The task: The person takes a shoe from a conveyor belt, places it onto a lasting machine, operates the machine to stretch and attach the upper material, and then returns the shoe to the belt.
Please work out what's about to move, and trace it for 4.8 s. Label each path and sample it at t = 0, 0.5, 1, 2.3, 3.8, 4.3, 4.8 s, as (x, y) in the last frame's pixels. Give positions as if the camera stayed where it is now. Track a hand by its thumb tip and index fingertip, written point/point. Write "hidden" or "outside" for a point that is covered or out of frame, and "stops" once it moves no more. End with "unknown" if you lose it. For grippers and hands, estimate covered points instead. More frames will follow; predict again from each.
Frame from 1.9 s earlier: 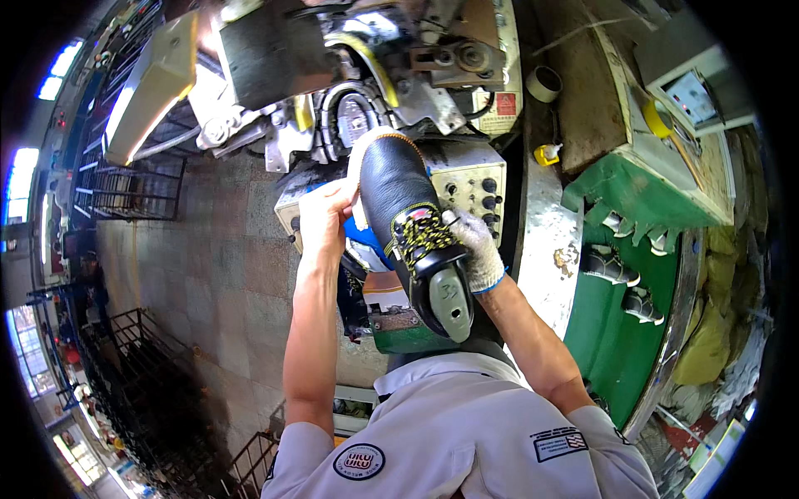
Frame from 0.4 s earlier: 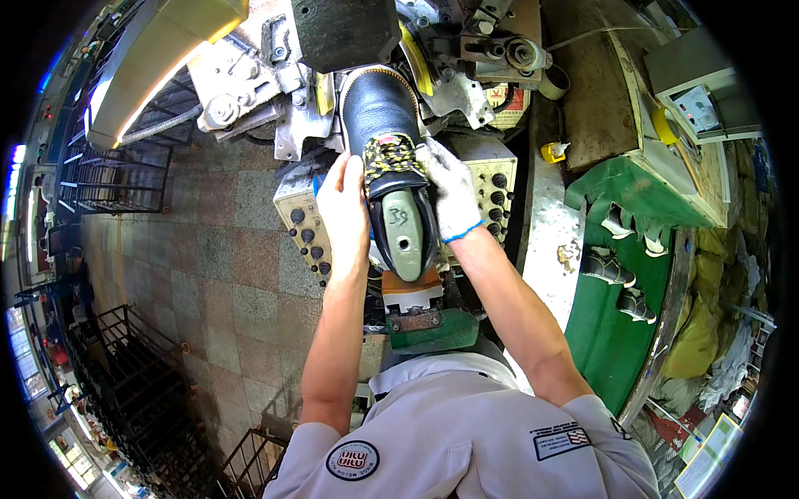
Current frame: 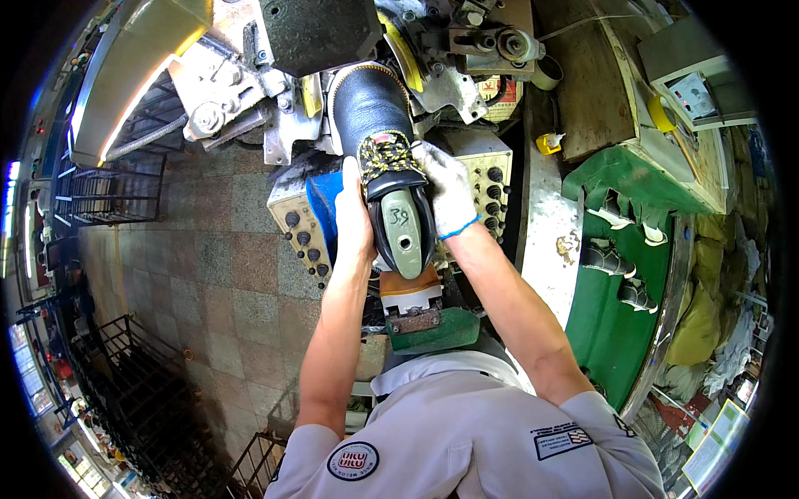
black shoe with yellow laces: (385, 172) (384, 166) (383, 169) (391, 182) (331, 199) hidden hidden
black shoe with yellow laces: hidden hidden hidden (350, 323) (613, 336) stops
black shoe with yellow laces: (607, 259) (607, 259) (607, 259) (607, 259) (610, 270) (521, 253) (393, 197)
left hand: (344, 164)/(381, 167) (344, 155)/(381, 168) (348, 161)/(380, 170) (347, 320)/(336, 307) (312, 246)/(302, 234) (486, 198)/(476, 185) (339, 157)/(333, 149)
right hand: (415, 149)/(402, 148) (421, 140)/(397, 150) (419, 151)/(398, 166) (509, 265)/(505, 237) (603, 266)/(603, 264) (532, 236)/(510, 228) (424, 169)/(409, 161)

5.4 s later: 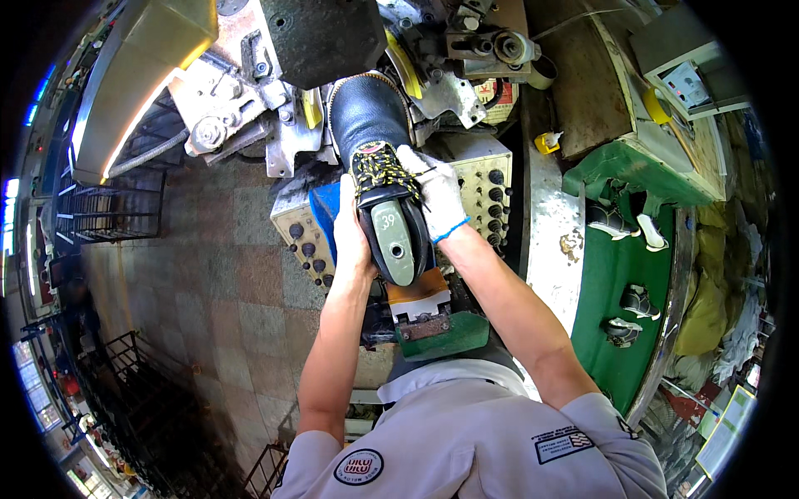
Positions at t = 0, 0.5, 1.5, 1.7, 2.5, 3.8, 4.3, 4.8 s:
black shoe with yellow laces: hidden hidden hidden hidden (540, 307) (589, 347) stops
black shoe with yellow laces: (380, 178) (381, 181) (391, 191) (391, 191) hidden hidden hidden hidden
black shoe with yellow laces: (639, 302) (639, 302) (639, 302) (639, 302) (639, 302) (607, 260) (429, 221) (383, 181)
left hand: (344, 179)/(376, 171) (345, 184)/(381, 178) (406, 270)/(392, 255) (403, 270)/(388, 259) (417, 259)/(384, 235) (554, 208)/(542, 190) (364, 189)/(354, 179) (343, 187)/(375, 183)
right hand: (403, 149)/(393, 152) (406, 158)/(394, 171) (529, 244)/(525, 229) (525, 244)/(518, 227) (574, 271)/(549, 267) (605, 269)/(589, 251) (457, 202)/(435, 189) (412, 163)/(402, 158)

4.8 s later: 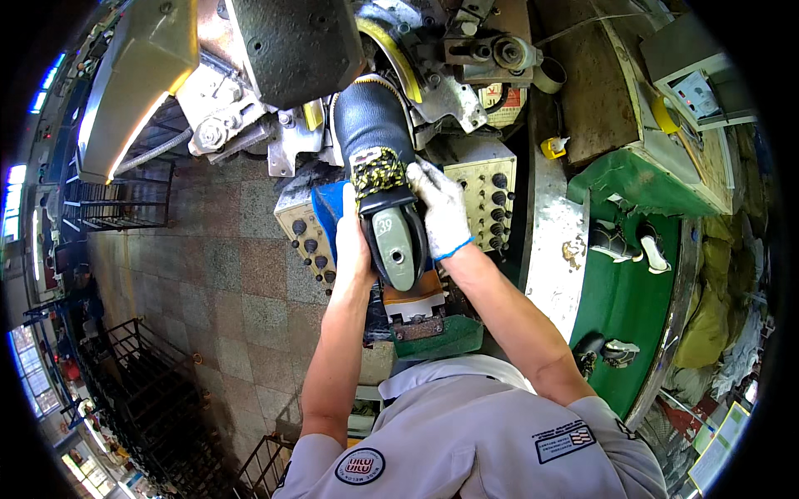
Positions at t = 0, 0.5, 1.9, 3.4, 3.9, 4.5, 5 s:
black shoe with yellow laces: hidden hidden (344, 315) (611, 331) stops
black shoe with yellow laces: (381, 185) (376, 183) (381, 217) hidden hidden hidden hidden
black shoe with yellow laces: (613, 242) (613, 242) (613, 242) (620, 255) (565, 259) (390, 199) (379, 182)
left hand: (344, 188)/(376, 184) (347, 185)/(382, 184) (331, 394)/(338, 347) (536, 301)/(527, 289) (527, 194)/(515, 183) (327, 174)/(316, 157) (343, 181)/(375, 177)
right hand: (412, 166)/(403, 160) (410, 170)/(401, 171) (503, 313)/(450, 274) (613, 248)/(611, 253) (559, 246)/(534, 235) (419, 171)/(405, 161) (406, 170)/(401, 150)

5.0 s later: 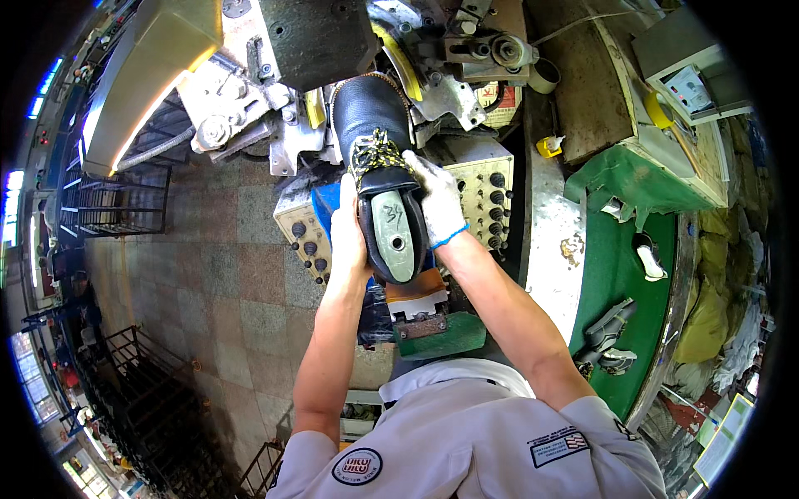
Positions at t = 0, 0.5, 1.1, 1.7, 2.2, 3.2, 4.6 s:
black shoe with yellow laces: hidden hidden (385, 259) (340, 308) (568, 284) (593, 302) hidden
black shoe with yellow laces: (381, 178) (380, 181) (385, 209) (385, 209) (385, 209) hidden hidden
black shoe with yellow laces: (648, 257) (648, 257) (648, 257) (648, 257) (648, 257) (659, 268) (389, 181)
left hand: (344, 180)/(375, 176) (351, 187)/(381, 183) (400, 275)/(368, 268) (370, 333)/(315, 316) (368, 265)/(325, 243) (282, 236)/(269, 242) (352, 190)/(380, 181)
right hand: (406, 168)/(401, 148) (410, 165)/(397, 176) (544, 239)/(532, 224) (438, 324)/(443, 267) (592, 247)/(576, 246) (656, 265)/(652, 258) (417, 160)/(401, 160)

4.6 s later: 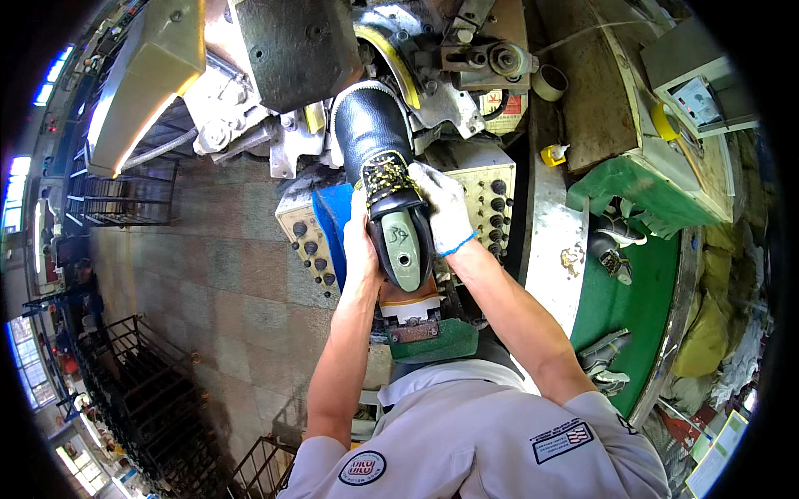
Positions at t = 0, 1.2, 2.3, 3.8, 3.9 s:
black shoe with yellow laces: hidden (381, 258) (488, 330) (582, 359) (580, 360)
left hand: (351, 194)/(379, 186) (388, 276)/(365, 260) (433, 308)/(425, 277) (609, 300)/(607, 290) (609, 302)/(605, 293)
right hand: (415, 167)/(400, 166) (515, 226)/(491, 214) (507, 332)/(488, 283) (605, 354)/(579, 316) (600, 360)/(575, 321)

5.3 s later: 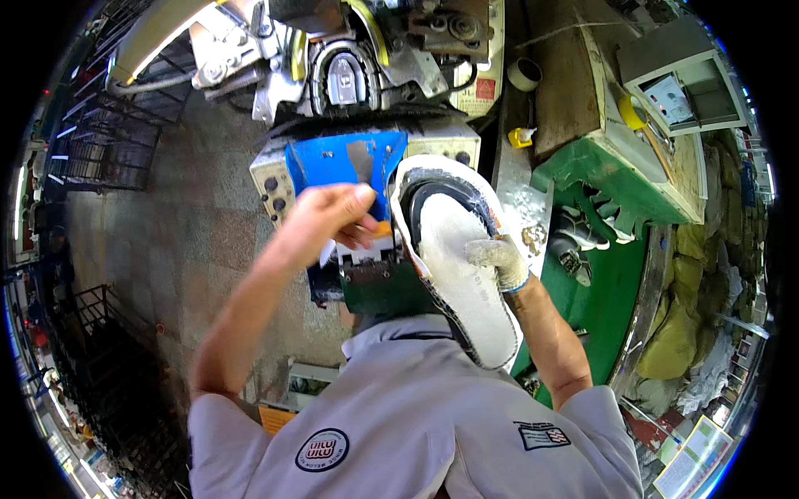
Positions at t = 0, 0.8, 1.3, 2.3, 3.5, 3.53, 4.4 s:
black shoe with yellow laces: (456, 259) (397, 207) (369, 166) (345, 132) (339, 133) stops
left hand: (366, 186)/(375, 203) (360, 265)/(376, 222) (339, 222)/(333, 205) (312, 118)/(319, 110) (303, 131)/(334, 128) stops
right hand: (463, 250)/(451, 202) (424, 160)/(390, 141) (399, 160)/(377, 159) (371, 114)/(382, 85) (368, 115)/(371, 108) (367, 113)/(370, 105) (363, 118)/(357, 123)

